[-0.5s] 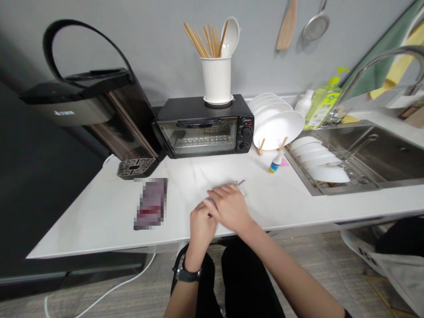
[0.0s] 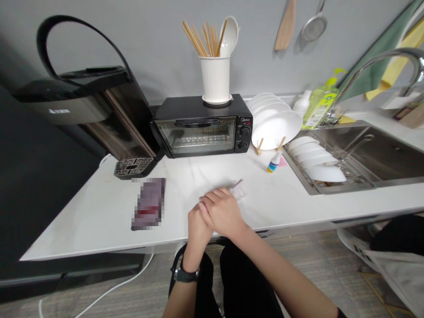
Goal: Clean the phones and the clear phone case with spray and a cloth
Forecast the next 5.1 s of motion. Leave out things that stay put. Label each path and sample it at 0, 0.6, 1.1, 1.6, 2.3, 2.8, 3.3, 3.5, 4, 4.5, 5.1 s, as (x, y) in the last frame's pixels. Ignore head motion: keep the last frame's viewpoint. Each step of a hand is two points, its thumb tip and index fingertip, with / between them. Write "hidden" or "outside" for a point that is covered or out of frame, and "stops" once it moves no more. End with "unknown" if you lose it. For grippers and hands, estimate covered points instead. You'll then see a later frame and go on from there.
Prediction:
lilac smartphone: (225, 194) (224, 194) (219, 202) (221, 201) (227, 207) (228, 208) (229, 209) (228, 207) (227, 209) (228, 205) (235, 198)
thin gray-white cleaning cloth: (207, 203) (205, 202) (217, 194) (227, 187) (236, 187) (237, 188) (238, 187) (237, 187) (232, 195) (238, 188) (226, 201)
left hand: (211, 207)/(214, 214) (211, 207)/(215, 211) (218, 204)/(219, 212) (221, 203)/(221, 209) (224, 209)/(229, 204) (222, 212)/(228, 210) (221, 212)/(227, 204) (221, 211)/(225, 197) (219, 211)/(223, 194) (221, 210)/(222, 192) (215, 213)/(214, 188)
right hand: (201, 204)/(204, 206) (203, 201)/(202, 200) (218, 188)/(218, 193) (225, 181)/(222, 185) (240, 180)/(230, 182) (242, 186)/(233, 181) (243, 185)/(235, 178) (243, 188)/(236, 179) (237, 198)/(228, 187) (239, 196)/(235, 181) (213, 223)/(212, 199)

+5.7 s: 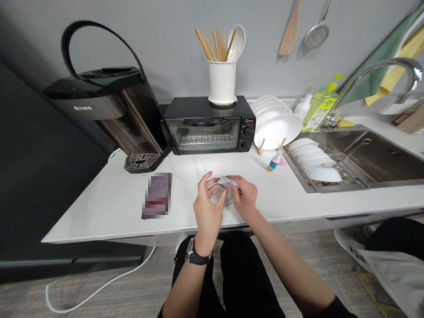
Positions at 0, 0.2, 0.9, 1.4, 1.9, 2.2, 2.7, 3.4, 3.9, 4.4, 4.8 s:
lilac smartphone: (227, 184) (236, 177) (239, 182) (243, 184) (246, 183) (246, 182) (245, 183) (244, 182) (245, 183) (240, 184) (236, 183)
thin gray-white cleaning cloth: (226, 191) (235, 183) (247, 167) (255, 172) (256, 169) (256, 168) (255, 167) (255, 164) (256, 165) (250, 172) (244, 169)
left hand: (223, 191)/(211, 173) (230, 189)/(219, 173) (229, 197)/(228, 178) (236, 201)/(225, 189) (235, 201)/(226, 187) (235, 201)/(225, 187) (235, 200)/(226, 187) (234, 200)/(227, 190) (234, 200)/(226, 187) (235, 200)/(230, 180) (233, 199)/(229, 180)
right hand: (229, 184)/(221, 181) (243, 171)/(237, 175) (258, 167)/(250, 161) (267, 163)/(263, 177) unknown

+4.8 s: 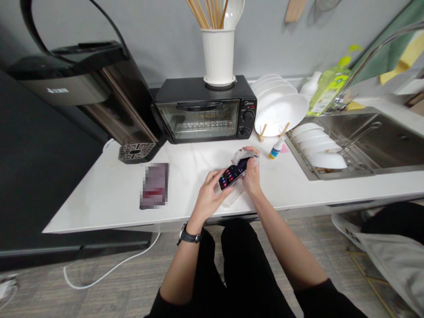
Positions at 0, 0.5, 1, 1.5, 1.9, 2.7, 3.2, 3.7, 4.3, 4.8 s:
lilac smartphone: (235, 172) (239, 173) (237, 172) (235, 174) (236, 172) (252, 165) (240, 167) (230, 161) (233, 176) (231, 168)
thin gray-white cleaning cloth: (244, 156) (247, 157) (244, 157) (249, 156) (253, 156) (243, 164) (235, 162) (233, 170) (231, 167) (223, 169)
left hand: (232, 188)/(228, 169) (234, 188)/(228, 169) (231, 187)/(228, 169) (234, 190)/(229, 168) (232, 189)/(224, 167) (238, 194)/(230, 166) (240, 188)/(239, 167) (218, 173)/(227, 165) (225, 179)/(229, 176) (222, 179)/(223, 177)
right hand: (252, 158)/(247, 151) (268, 149)/(250, 154) (234, 173)/(249, 147) unknown

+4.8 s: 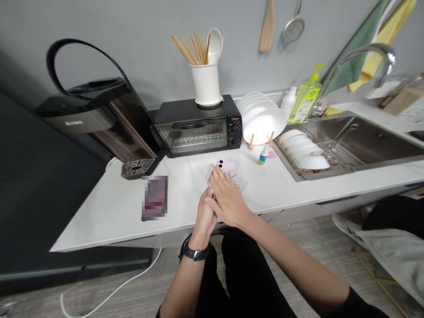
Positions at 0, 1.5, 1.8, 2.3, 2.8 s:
lilac smartphone: (223, 176) (225, 191) (212, 206) (179, 207) (231, 190)
thin gray-white cleaning cloth: (215, 178) (219, 196) (223, 190) (199, 174) (199, 173)
left hand: (215, 186)/(217, 184) (210, 181)/(223, 187) (198, 194)/(212, 198) (179, 212)/(179, 203) (228, 205)/(233, 188)
right hand: (206, 198)/(213, 170) (213, 227)/(210, 188) (219, 214)/(212, 188) (204, 173)/(203, 167) (245, 177)/(239, 173)

